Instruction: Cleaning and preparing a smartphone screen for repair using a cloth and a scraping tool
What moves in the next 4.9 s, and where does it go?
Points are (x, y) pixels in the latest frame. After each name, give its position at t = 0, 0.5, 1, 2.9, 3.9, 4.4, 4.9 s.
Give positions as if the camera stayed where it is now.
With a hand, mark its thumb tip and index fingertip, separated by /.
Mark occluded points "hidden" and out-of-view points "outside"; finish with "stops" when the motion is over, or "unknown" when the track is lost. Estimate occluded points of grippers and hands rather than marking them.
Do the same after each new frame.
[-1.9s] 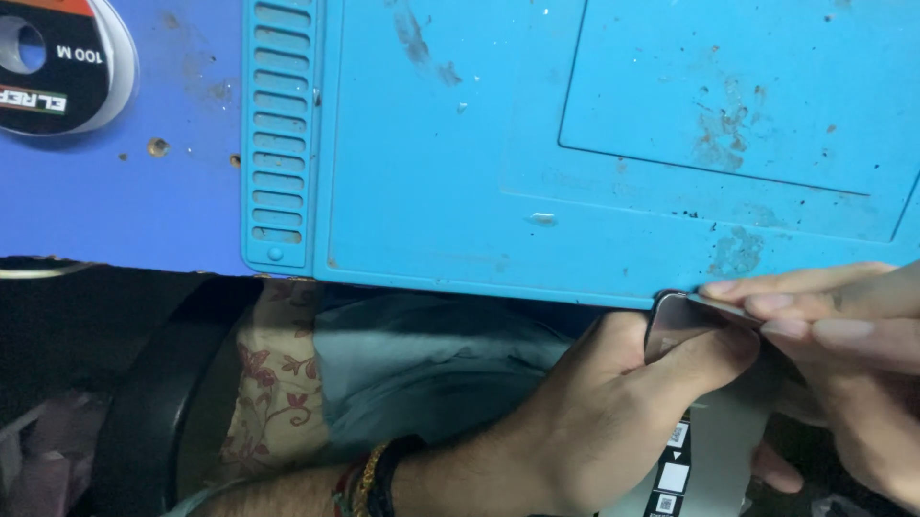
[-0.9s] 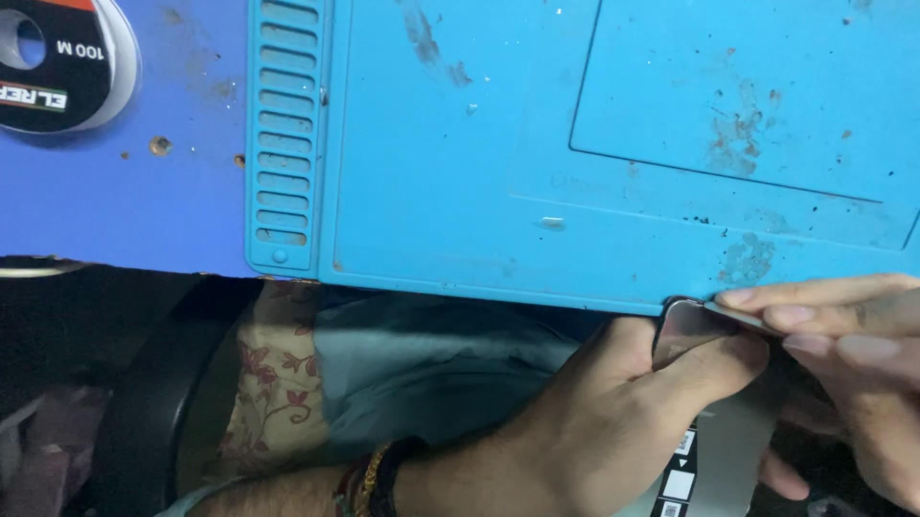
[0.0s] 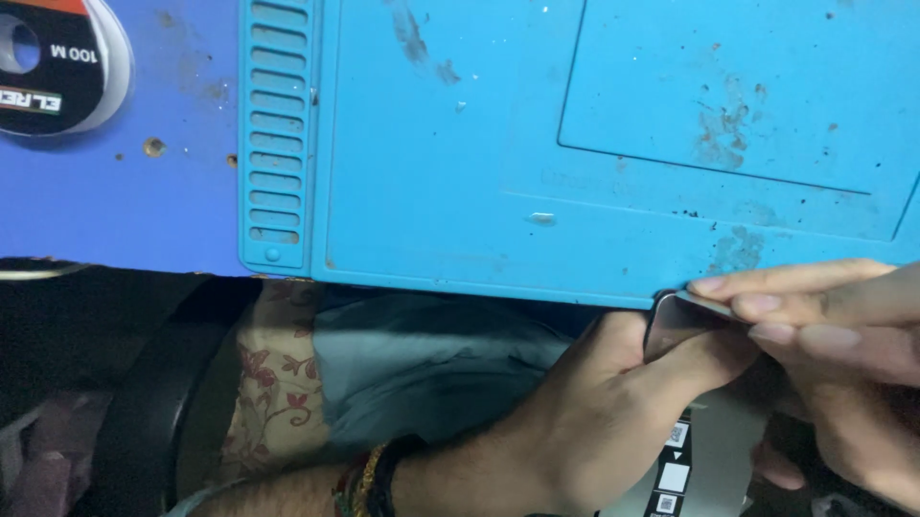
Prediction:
phone screen panel with silver back and flex cable: (707, 438) (698, 442) (639, 444) (621, 212) (575, 214) stops
metal scraping spatula: (755, 322) (843, 317) hidden outside stops
left hand: (768, 326)/(807, 384) (754, 330)/(816, 389) (760, 344)/(767, 385) unknown
right hand: (782, 312)/(738, 319) (848, 342)/(809, 310) unknown

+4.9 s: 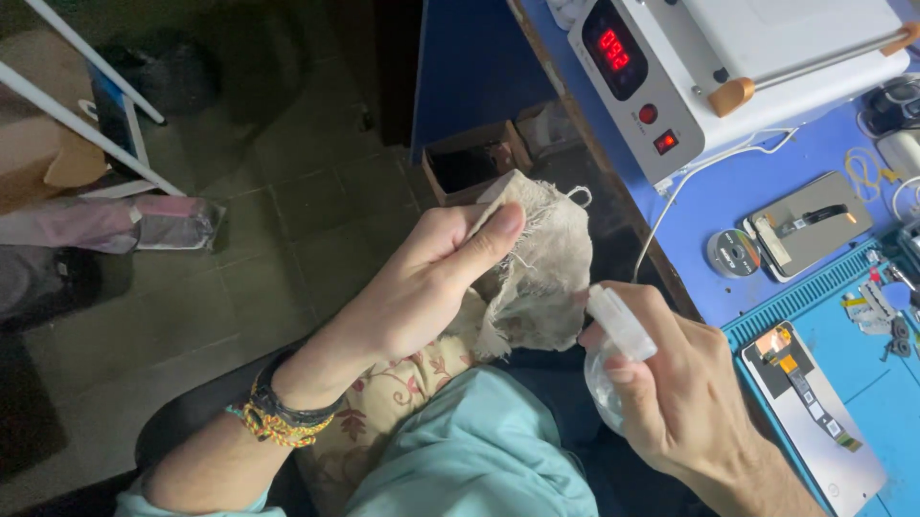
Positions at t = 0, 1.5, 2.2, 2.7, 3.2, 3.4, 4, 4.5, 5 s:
phone screen panel with silver back and flex cable: (812, 412) (812, 412) (812, 412) (812, 412) (805, 411) (792, 416) (835, 427) (914, 377) outside
frayed beige cloth: (532, 270) (576, 283) (735, 515) outside outside outside outside outside outside
clear spray bottle: (618, 366) (908, 116) hidden hidden hidden hidden hidden hidden hidden
left hand: (517, 212)/(461, 256) (559, 280)/(561, 263) outside outside (783, 480)/(836, 385) (761, 481)/(832, 390) (828, 491)/(880, 414) outside outside
right hand: (621, 356)/(586, 296) outside outside/(885, 416) outside outside outside outside/(899, 516) outside outside

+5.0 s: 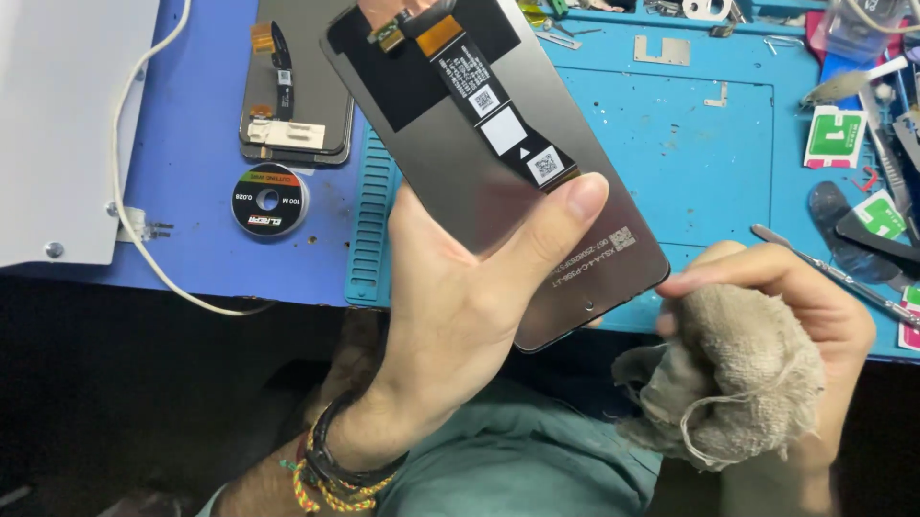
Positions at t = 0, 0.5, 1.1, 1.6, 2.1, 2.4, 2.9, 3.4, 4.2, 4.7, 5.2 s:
phone screen panel with silver back and flex cable: (496, 151) (525, 146) (540, 153) (541, 163) (549, 155) (546, 167) (535, 174) (530, 237) (574, 353) (569, 337) (560, 317)
frayed beige cloth: (726, 376) (699, 357) (680, 387) (682, 376) (676, 356) (677, 358) (648, 356) (660, 389) (715, 303) (712, 320) (702, 325)
left hand: (590, 176)/(571, 150) (617, 182)/(504, 92) (621, 195)/(543, 116) (621, 209)/(535, 132) (607, 197)/(516, 128) (611, 232)/(523, 172) (595, 220)/(530, 172) (566, 139)/(510, 95) (649, 290)/(564, 245) (639, 277)/(562, 221) (632, 257)/(552, 200)
right hand: (691, 284)/(675, 291) (668, 312)/(661, 277) (615, 342)/(625, 341) (632, 332)/(638, 336) (619, 302)/(634, 311) (614, 325)/(635, 309) (620, 310)/(616, 310) (613, 343)/(623, 347) (670, 246)/(687, 242) (662, 259)/(677, 260) (647, 258)/(668, 274)

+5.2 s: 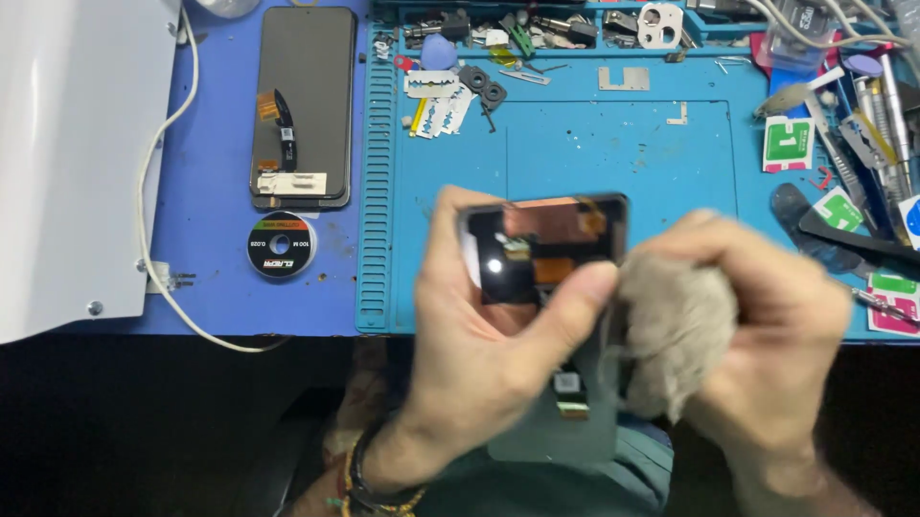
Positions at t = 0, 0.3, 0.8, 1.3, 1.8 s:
phone screen panel with silver back and flex cable: (549, 333) (522, 304) (555, 349) (451, 261) (468, 240)
frayed beige cloth: (676, 330) (637, 374) (674, 303) (610, 419) (631, 410)
left hand: (604, 278)/(532, 232) (569, 237)/(494, 205) (609, 296)/(533, 256) (463, 182)/(409, 153) (470, 159)/(420, 130)
right hand: (623, 275)/(643, 287) (585, 323)/(609, 342) (619, 259)/(645, 243) (561, 383)/(574, 389) (583, 379)/(599, 385)

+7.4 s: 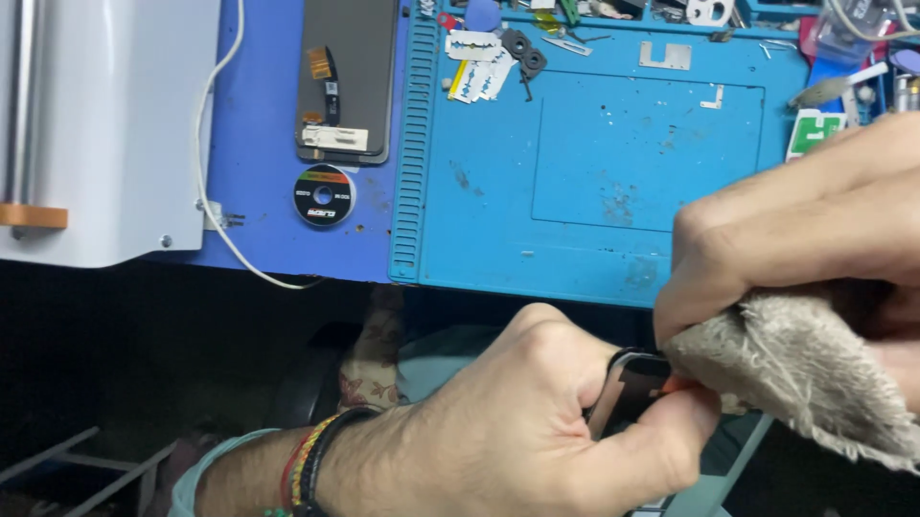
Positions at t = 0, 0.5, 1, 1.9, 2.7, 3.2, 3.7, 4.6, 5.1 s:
phone screen panel with silver back and flex cable: (676, 467) (667, 471) (650, 443) (626, 386) (601, 407) (604, 415) (617, 410) (643, 421) (645, 448)
frayed beige cloth: hidden hidden (773, 324) (733, 272) (810, 331) (744, 358) (746, 375) hidden hidden
left hand: (710, 412)/(575, 441) (701, 410)/(565, 449) (697, 362)/(597, 403) (645, 307)/(565, 338) (621, 313)/(547, 351) (621, 319)/(552, 361) (630, 319)/(559, 366) (657, 345)/(585, 369) (665, 372)/(591, 415)

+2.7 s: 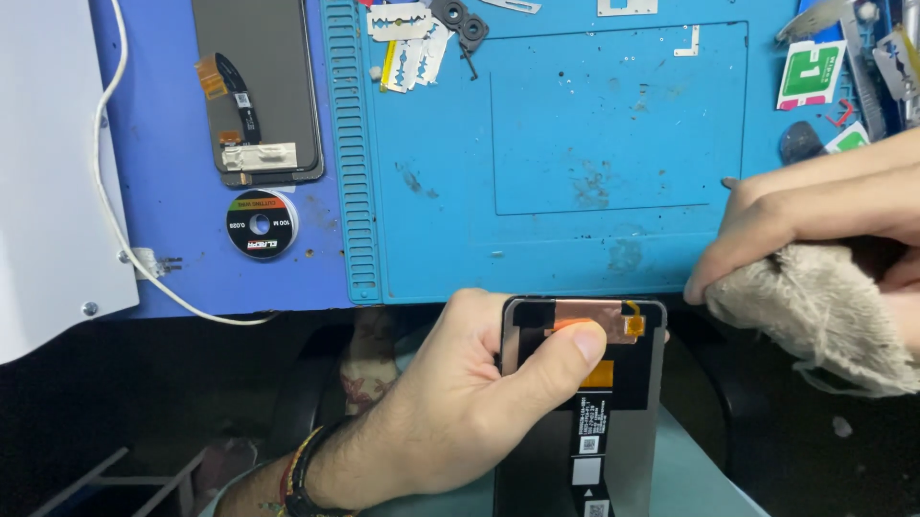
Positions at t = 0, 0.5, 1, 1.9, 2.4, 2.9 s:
phone screen panel with silver back and flex cable: (582, 448) (584, 463) (596, 463) (626, 482) (631, 510) (611, 511)
frayed beige cloth: (819, 313) (744, 357) (748, 375) hidden hidden (821, 333)
left hand: (597, 331)/(517, 383) (595, 345)/(523, 398) (604, 350)/(528, 408) (637, 382)/(554, 420) (649, 412)/(568, 470) (632, 420)/(534, 478)
right hand: (916, 307)/(731, 277) (662, 321)/(661, 320) (678, 333)/(671, 315) unknown

